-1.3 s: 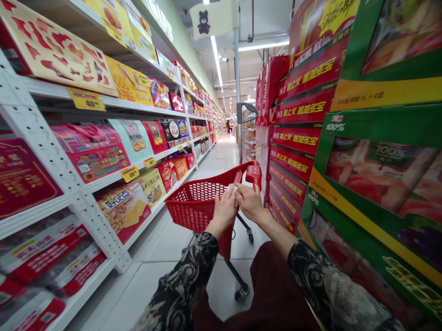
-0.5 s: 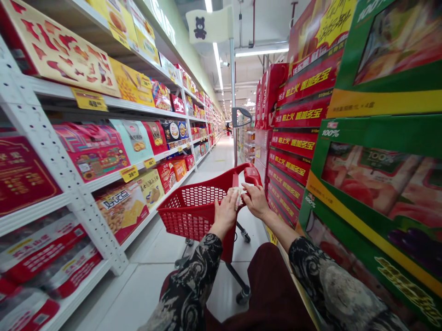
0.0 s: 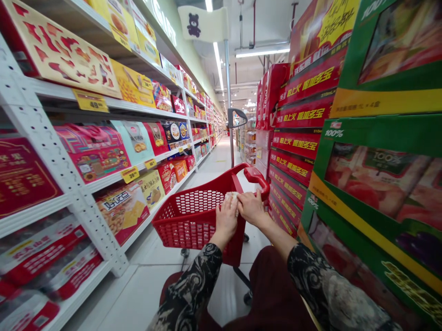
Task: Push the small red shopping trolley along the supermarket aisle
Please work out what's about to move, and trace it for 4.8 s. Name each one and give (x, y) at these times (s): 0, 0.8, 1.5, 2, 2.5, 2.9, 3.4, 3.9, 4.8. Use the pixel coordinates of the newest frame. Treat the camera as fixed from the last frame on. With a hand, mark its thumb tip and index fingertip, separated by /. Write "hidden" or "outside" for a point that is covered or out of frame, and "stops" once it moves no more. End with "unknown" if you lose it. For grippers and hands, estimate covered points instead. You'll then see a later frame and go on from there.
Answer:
small red shopping trolley: (207, 213) (216, 222) stops
crumpled white wipe: (231, 197) (208, 215) (187, 221) (191, 221) (200, 218) (187, 222) (211, 210) (223, 205) (247, 190)
left hand: (236, 209)/(237, 197) (207, 223)/(211, 211) (186, 230)/(189, 217) (189, 229)/(193, 218) (198, 229)/(202, 217) (185, 230)/(189, 218) (213, 226)/(209, 210) (207, 236)/(207, 218) (207, 234)/(207, 218)
right hand: (238, 201)/(236, 197) (239, 211)/(236, 206) (232, 216)/(229, 210) (232, 217)/(229, 209) (233, 218)/(229, 209) (233, 218)/(229, 209) (211, 222)/(206, 209) (229, 209)/(223, 207) (253, 199)/(247, 192)

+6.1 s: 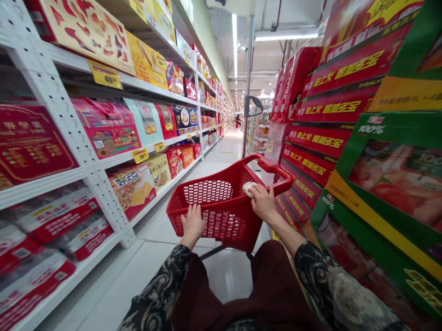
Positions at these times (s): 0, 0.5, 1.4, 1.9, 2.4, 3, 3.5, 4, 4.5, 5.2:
crumpled white wipe: (249, 188) (228, 195) (221, 196) (209, 198) (199, 202) (176, 208) (201, 203) (218, 201) (216, 201) (209, 205)
left hand: (200, 218)/(199, 205) (193, 219)/(192, 206) (194, 220)/(194, 206) (217, 205)/(216, 196) (201, 207)/(203, 200) (176, 213)/(178, 205) (201, 209)/(205, 201) (216, 208)/(221, 199) (219, 209)/(219, 198) (206, 209)/(210, 200)
right hand: (254, 197)/(248, 189) (234, 206)/(226, 197) (227, 205)/(220, 199) (217, 215)/(212, 196) (229, 206)/(225, 198) (229, 209)/(225, 202) (231, 211)/(226, 201) stops

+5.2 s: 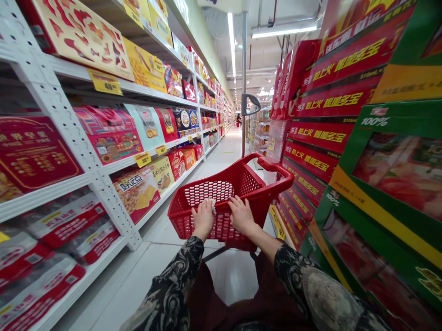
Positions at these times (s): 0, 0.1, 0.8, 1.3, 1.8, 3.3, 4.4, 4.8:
crumpled white wipe: (211, 206) (217, 204) (210, 205) (216, 203) (222, 202) (171, 210) (194, 230) (193, 219)
left hand: (209, 211)/(212, 201) (216, 209)/(219, 200) (208, 211)/(211, 201) (212, 211)/(218, 201) (219, 210)/(224, 200) (172, 241)/(173, 230) (179, 248)/(180, 230) (189, 248)/(188, 228)
right hand: (232, 214)/(227, 203) (232, 214)/(227, 203) (232, 214)/(227, 203) (233, 214)/(227, 203) (233, 213)/(227, 203) (183, 219)/(173, 213) (197, 240)/(191, 236) (198, 227)/(190, 222)

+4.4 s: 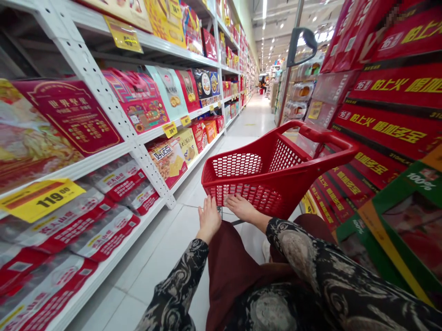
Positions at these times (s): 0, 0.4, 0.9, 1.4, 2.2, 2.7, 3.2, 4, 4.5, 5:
crumpled white wipe: (227, 200) (227, 189) (235, 183) (248, 191) (261, 183) (268, 198) (276, 203) (297, 179) (274, 194) (254, 184)
left hand: (215, 213)/(214, 198) (224, 215)/(221, 197) (232, 213)/(228, 194) (243, 214)/(240, 195) (255, 211)/(250, 191) (261, 212)/(259, 194) (273, 212)/(271, 194) (277, 208)/(275, 190) (267, 207)/(265, 190) (256, 206)/(252, 189)
right hand: (230, 208)/(224, 205) (232, 197)/(224, 192) (241, 195)/(232, 188) (254, 198)/(246, 192) (270, 193)/(260, 185) (274, 204)/(266, 198) (283, 211)/(274, 205) (308, 191)/(299, 179) (281, 201)/(272, 195) (261, 195)/(254, 188)

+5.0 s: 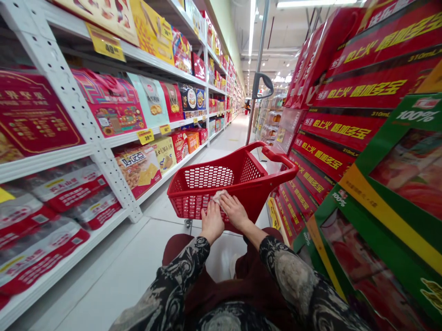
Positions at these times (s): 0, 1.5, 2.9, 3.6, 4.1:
small red shopping trolley: (227, 188) (225, 190) (235, 184) stops
crumpled white wipe: (219, 197) (254, 174) (238, 183) (229, 186) (233, 186)
left hand: (218, 218)/(217, 201) (203, 207)/(204, 188) (216, 211)/(215, 193) (214, 215)/(213, 195) (213, 216)/(211, 198)
right hand: (224, 207)/(218, 200) (258, 183)/(252, 174) (242, 187)/(235, 181) (234, 193)/(228, 184) (240, 193)/(234, 183)

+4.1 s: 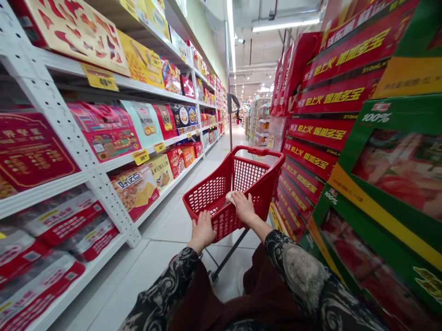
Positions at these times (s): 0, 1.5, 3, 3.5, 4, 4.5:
crumpled white wipe: (230, 197) (235, 208) (225, 210) (214, 209) stops
right hand: (238, 203)/(231, 194) (241, 215)/(235, 206) (233, 221)/(226, 211) (220, 221)/(214, 211) (220, 219)/(214, 210) (223, 221)/(216, 212)

